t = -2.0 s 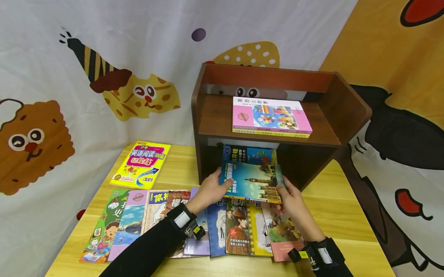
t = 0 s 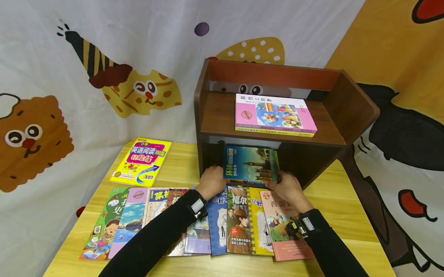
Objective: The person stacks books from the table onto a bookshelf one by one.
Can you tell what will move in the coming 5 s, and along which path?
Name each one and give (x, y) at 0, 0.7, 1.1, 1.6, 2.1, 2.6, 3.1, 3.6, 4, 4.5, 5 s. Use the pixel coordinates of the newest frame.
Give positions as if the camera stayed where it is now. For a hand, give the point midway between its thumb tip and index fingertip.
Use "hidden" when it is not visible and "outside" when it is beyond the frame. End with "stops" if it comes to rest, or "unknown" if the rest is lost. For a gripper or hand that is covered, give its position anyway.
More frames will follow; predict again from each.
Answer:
teal book with Big Ben cover: (251, 165) (251, 164) (252, 165) (254, 165) (260, 166) stops
pink Journey to the West book: (288, 225) (288, 225) (288, 225) (288, 225) (288, 225) (288, 226) (291, 222) (286, 214) (266, 214) (259, 202) (259, 175)
left hand: (228, 181) (228, 182) (227, 182) (227, 180) (226, 183) (226, 192) (229, 193) (242, 182) (254, 187) (243, 179) (226, 157)
right hand: (276, 177) (276, 180) (277, 181) (280, 181) (284, 191) (295, 205) (298, 199) (292, 186) (267, 185) (287, 179) (302, 177)

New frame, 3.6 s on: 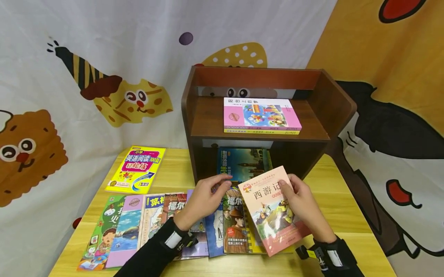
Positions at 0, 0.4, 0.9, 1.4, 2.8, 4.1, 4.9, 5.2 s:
pink Journey to the West book: (276, 210) (254, 210) (247, 199) (245, 173) (262, 129) (262, 113) (261, 109) (261, 109)
left hand: (233, 182) (244, 186) (233, 179) (213, 158) (228, 117) (233, 132) (230, 128) (230, 129)
right hand: (282, 183) (257, 184) (276, 176) (289, 173) (306, 129) (297, 126) (294, 123) (298, 128)

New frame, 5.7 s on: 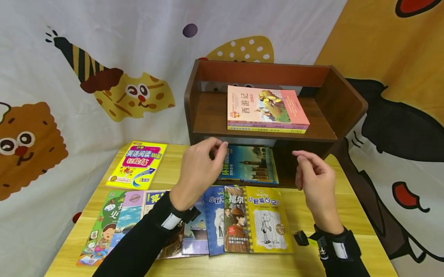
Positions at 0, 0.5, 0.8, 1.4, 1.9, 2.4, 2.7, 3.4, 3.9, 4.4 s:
yellow English reading book with magenta title: (137, 165) (137, 165) (137, 165) (140, 165) (142, 159) (140, 137) (124, 132) (191, 164) (231, 172) (233, 169)
left hand: (226, 149) (198, 170) (169, 157) (131, 166) (133, 157) (132, 139) (119, 135) (182, 163) (219, 171) (223, 170)
right hand: (302, 156) (280, 186) (278, 191) (278, 193) (277, 193) (276, 194) (276, 194) (252, 188) (244, 184) (247, 180)

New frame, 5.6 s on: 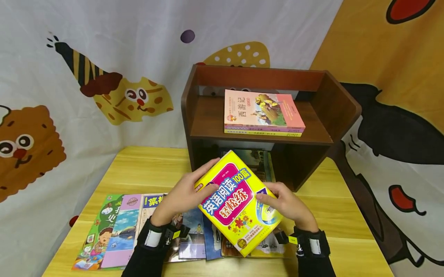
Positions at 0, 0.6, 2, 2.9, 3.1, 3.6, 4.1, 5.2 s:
yellow English reading book with magenta title: (238, 203) (233, 179) (245, 177) (247, 172) (247, 168) (245, 165) stops
left hand: (218, 175) (213, 164) (224, 170) (227, 188) (226, 183) (223, 180) stops
right hand: (259, 197) (277, 168) (279, 178) (270, 185) (271, 181) (269, 180) (268, 181) (279, 181)

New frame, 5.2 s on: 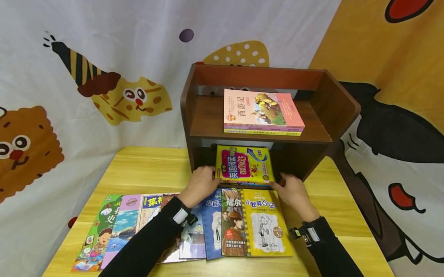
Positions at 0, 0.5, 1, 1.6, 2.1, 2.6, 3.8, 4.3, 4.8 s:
yellow Diary of a Wimpy Kid book: (266, 222) (266, 222) (266, 222) (266, 222) (264, 224) (252, 205) (242, 202) (233, 175) (231, 168)
left hand: (221, 177) (232, 194) (248, 204) (247, 200) (252, 199) (238, 182) (228, 177) (209, 161) (200, 158)
right hand: (279, 179) (276, 201) (275, 201) (275, 196) (272, 196) (268, 188) (261, 193) (272, 174) (271, 173)

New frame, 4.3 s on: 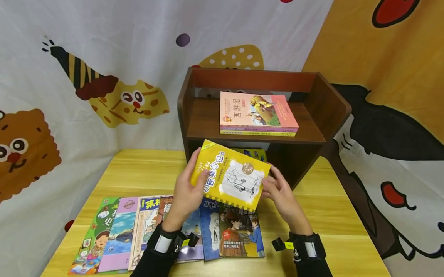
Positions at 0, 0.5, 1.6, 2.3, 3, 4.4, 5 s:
yellow Diary of a Wimpy Kid book: (230, 175) (228, 168) (260, 128) (260, 118) (258, 108) stops
left hand: (206, 161) (197, 159) (224, 116) (231, 130) (232, 123) (192, 175) (199, 192)
right hand: (268, 174) (266, 172) (297, 123) (296, 130) (291, 123) (257, 179) (241, 188)

